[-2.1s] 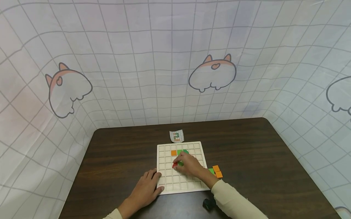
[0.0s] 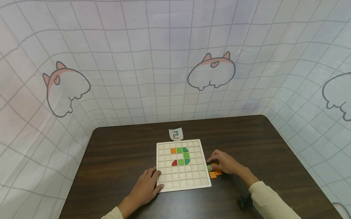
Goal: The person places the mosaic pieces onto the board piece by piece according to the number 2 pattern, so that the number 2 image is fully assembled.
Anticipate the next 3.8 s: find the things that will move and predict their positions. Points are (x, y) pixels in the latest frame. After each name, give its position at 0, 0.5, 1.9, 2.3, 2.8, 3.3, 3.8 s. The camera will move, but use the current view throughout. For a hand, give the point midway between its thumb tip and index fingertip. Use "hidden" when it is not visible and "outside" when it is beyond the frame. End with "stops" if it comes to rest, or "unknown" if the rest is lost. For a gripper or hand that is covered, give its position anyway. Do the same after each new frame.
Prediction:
green square tile: (210, 168) (210, 168) (210, 169) (210, 169) (205, 164) (196, 168) (190, 166)
right hand: (207, 163) (208, 166) (207, 165) (206, 165) (203, 163) (195, 166) (188, 165)

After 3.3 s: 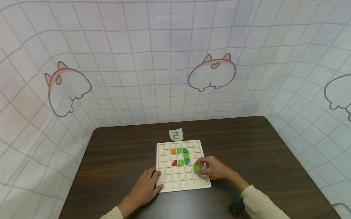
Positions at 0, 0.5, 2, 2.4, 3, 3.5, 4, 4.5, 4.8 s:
green square tile: (196, 168) (190, 166) (176, 169) stops
right hand: (195, 167) (188, 166) (175, 168) (174, 168) (174, 168) (174, 168) (176, 168) (197, 169) (207, 171)

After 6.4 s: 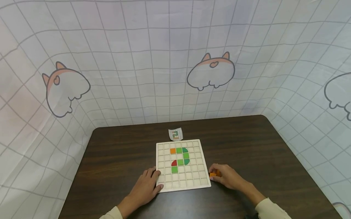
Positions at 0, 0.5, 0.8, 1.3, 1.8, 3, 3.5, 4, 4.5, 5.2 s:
orange square tile: (212, 175) (212, 174) (207, 174) (197, 175) (189, 177) (179, 178) (177, 176) stops
right hand: (208, 173) (206, 173) (202, 173) (194, 174) (187, 176) (177, 176) (175, 175) stops

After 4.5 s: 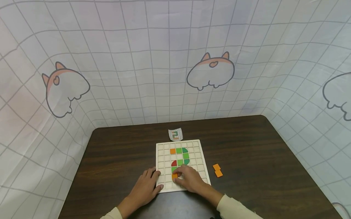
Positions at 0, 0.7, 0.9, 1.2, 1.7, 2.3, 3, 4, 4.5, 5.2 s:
right hand: (173, 175) (174, 174) (174, 174) (174, 174) (174, 174) (185, 171) (212, 171) (217, 172) (217, 172) (215, 169)

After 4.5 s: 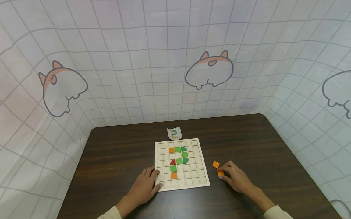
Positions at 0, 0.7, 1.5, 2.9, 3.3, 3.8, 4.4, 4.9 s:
orange square tile: (220, 173) (219, 170) (209, 171) (187, 174) (183, 174) stops
right hand: (216, 171) (214, 168) (205, 169) (185, 173) (181, 173) stops

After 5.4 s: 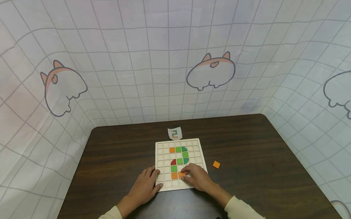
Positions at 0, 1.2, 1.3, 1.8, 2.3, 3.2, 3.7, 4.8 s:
orange square tile: (216, 164) (216, 164) (216, 164) (215, 164) (215, 167) (209, 167) (200, 169) hidden
right hand: (180, 173) (213, 160) (214, 160) (213, 162) (210, 163) (204, 166) (197, 168) unknown

